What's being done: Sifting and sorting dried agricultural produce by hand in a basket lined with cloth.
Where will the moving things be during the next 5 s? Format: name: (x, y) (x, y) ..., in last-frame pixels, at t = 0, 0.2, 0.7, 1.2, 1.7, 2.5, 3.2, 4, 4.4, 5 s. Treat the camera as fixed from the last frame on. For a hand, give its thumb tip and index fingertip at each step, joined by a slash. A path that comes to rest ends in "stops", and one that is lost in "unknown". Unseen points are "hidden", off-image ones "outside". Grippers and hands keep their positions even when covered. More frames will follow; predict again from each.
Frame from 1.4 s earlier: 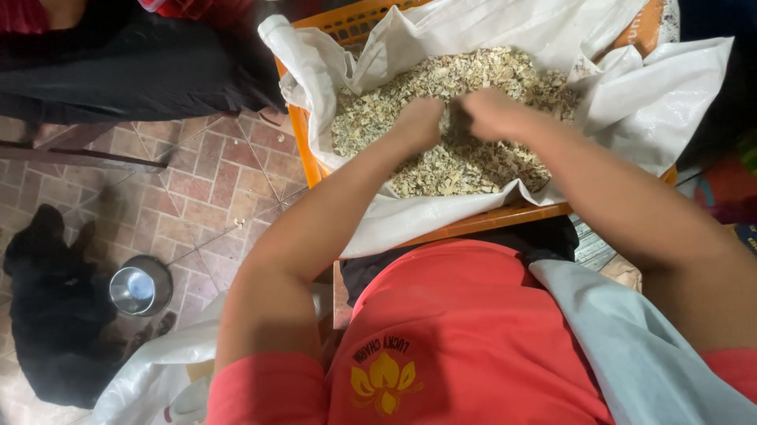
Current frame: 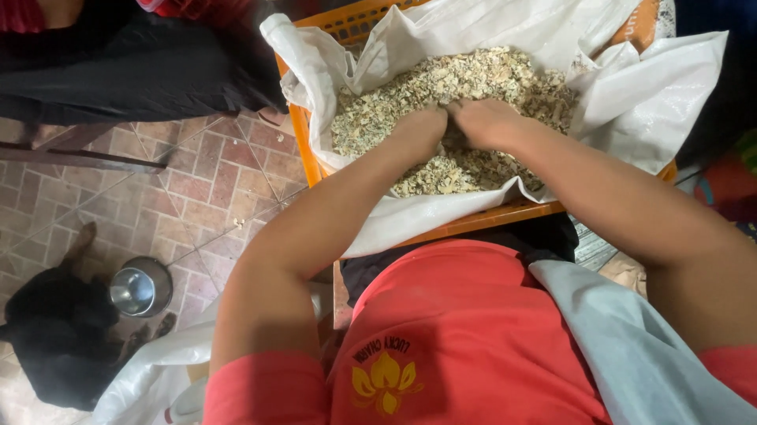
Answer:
left hand: (441, 152)/(438, 126) (441, 149)/(440, 135) (452, 78)/(442, 93) (444, 84)/(445, 90) (434, 97)/(445, 93) (440, 134)/(436, 112) (441, 139)/(442, 126) (434, 106)/(447, 108) (442, 98)/(439, 109) (441, 104)/(434, 117)
right hand: (472, 135)/(456, 117) (472, 141)/(475, 144) (461, 72)/(476, 92) (463, 80)/(455, 83) (467, 85)/(453, 83) (459, 127)/(469, 130) (472, 136)/(467, 132) (464, 104)/(452, 100) (454, 82)/(466, 108) (456, 98)/(462, 112)

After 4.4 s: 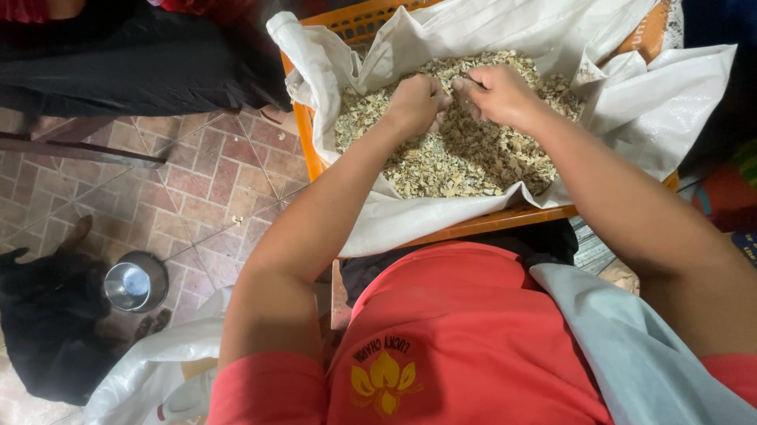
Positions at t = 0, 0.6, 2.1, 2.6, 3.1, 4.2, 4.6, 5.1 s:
left hand: (447, 98)/(444, 109) (446, 104)/(439, 117) (426, 116)/(451, 98) (424, 108)/(439, 96) (445, 84)/(429, 109) (433, 101)/(430, 91) (441, 99)/(431, 94) (451, 91)/(446, 92)
right hand: (460, 82)/(471, 109) (461, 98)/(467, 113) (473, 116)/(465, 101) (474, 108)/(456, 101) (462, 83)/(464, 104) (464, 100)/(462, 97) (452, 109)/(455, 106) (446, 112)/(453, 103)

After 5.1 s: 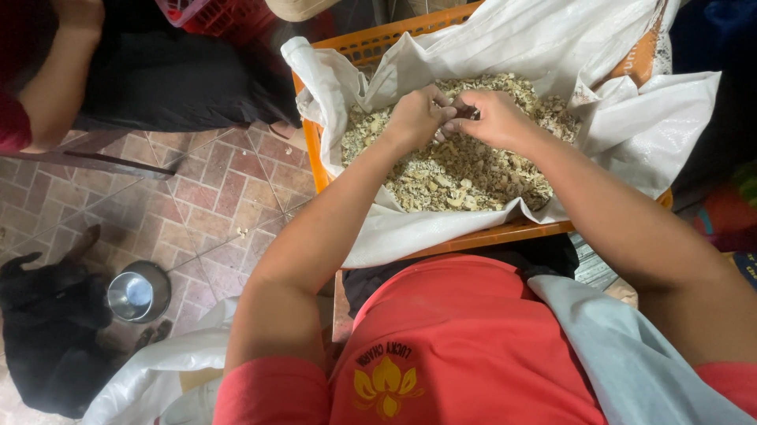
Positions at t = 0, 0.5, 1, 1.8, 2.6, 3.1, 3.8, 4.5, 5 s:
left hand: (453, 111)/(448, 112) (448, 111)/(447, 107) (452, 112)/(449, 113) (450, 97)/(447, 97) (439, 86)/(436, 102) (446, 98)/(434, 94) (448, 104)/(434, 99) (436, 105)/(436, 104) (435, 156)/(451, 91)
right hand: (448, 131)/(455, 123) (457, 117)/(459, 113) (456, 117)/(460, 117) (465, 101)/(463, 102) (474, 90)/(471, 90) (468, 98)/(479, 96) (466, 99)/(477, 101) (473, 96)/(470, 102) (495, 127)/(464, 89)

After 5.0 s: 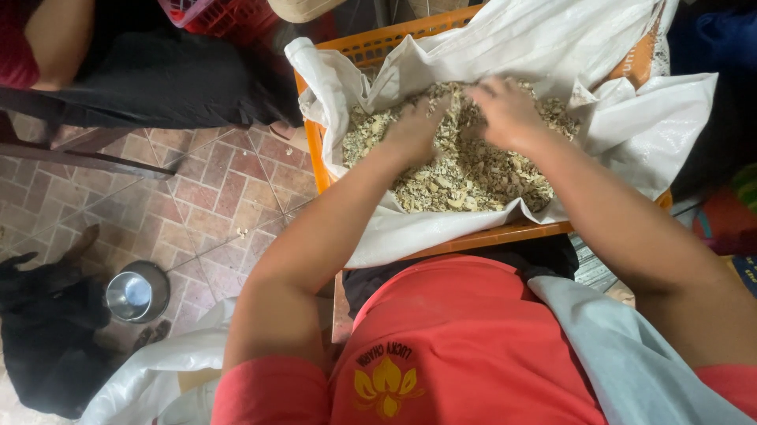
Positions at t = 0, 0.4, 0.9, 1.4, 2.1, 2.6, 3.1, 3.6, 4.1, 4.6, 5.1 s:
left hand: (435, 157)/(451, 93) (439, 159)/(449, 135) (441, 132)/(439, 134) (406, 128)/(433, 103) (430, 159)/(435, 149) (422, 215)/(435, 204) (434, 141)/(438, 139) (437, 118)/(431, 124) (429, 125)/(433, 113) (434, 141)/(435, 129) (443, 120)/(431, 126)
right hand: (494, 129)/(464, 91) (489, 152)/(468, 132) (475, 125)/(467, 103) (483, 114)/(462, 79) (464, 164)/(470, 150) (471, 211)/(458, 192) (478, 134)/(462, 120) (470, 96)/(486, 117) (476, 118)/(476, 103) (492, 125)/(475, 104) (476, 98)/(502, 110)

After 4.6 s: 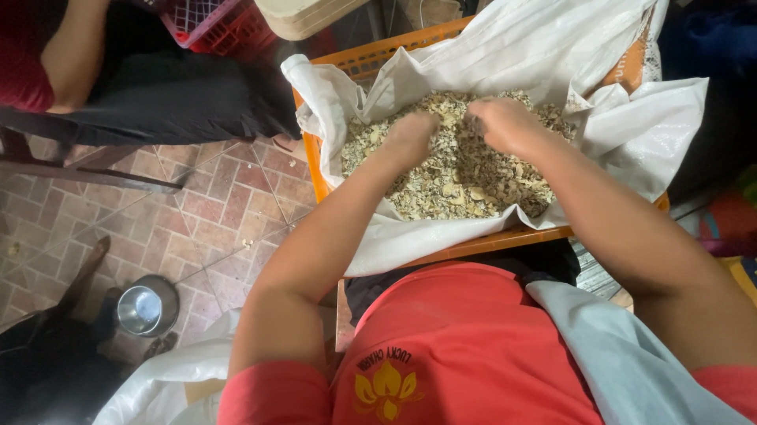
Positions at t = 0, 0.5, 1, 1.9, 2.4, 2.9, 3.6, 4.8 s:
left hand: (432, 149)/(432, 138) (438, 129)/(428, 135) (436, 133)/(430, 129) (436, 172)/(440, 154) (436, 144)/(426, 136) (414, 137)/(423, 143) (416, 204)/(412, 193) (416, 133)/(427, 115)
right hand: (487, 132)/(470, 113) (470, 106)/(497, 117) (475, 140)/(471, 120) (485, 168)/(463, 142) (476, 129)/(479, 133) (479, 117)/(462, 108) (451, 200)/(456, 185) (473, 116)/(468, 107)

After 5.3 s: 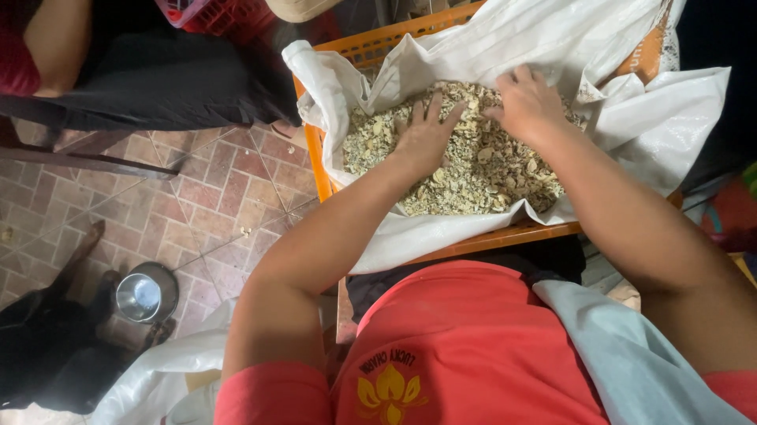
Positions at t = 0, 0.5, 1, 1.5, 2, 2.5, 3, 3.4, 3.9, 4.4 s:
left hand: (439, 164)/(466, 99) (438, 131)/(441, 128) (424, 132)/(436, 126) (445, 115)/(431, 120) (443, 114)/(429, 122) (407, 124)/(432, 116) (452, 149)/(457, 126) (441, 137)/(443, 127) (444, 119)/(429, 124) (446, 116)/(428, 120)
right hand: (481, 113)/(500, 93) (517, 124)/(488, 107) (509, 115)/(495, 106) (496, 84)/(500, 95) (511, 97)/(502, 105) (494, 96)/(490, 95) (469, 142)/(468, 124) (486, 134)/(476, 119) (493, 95)/(501, 101) (478, 96)/(489, 93)

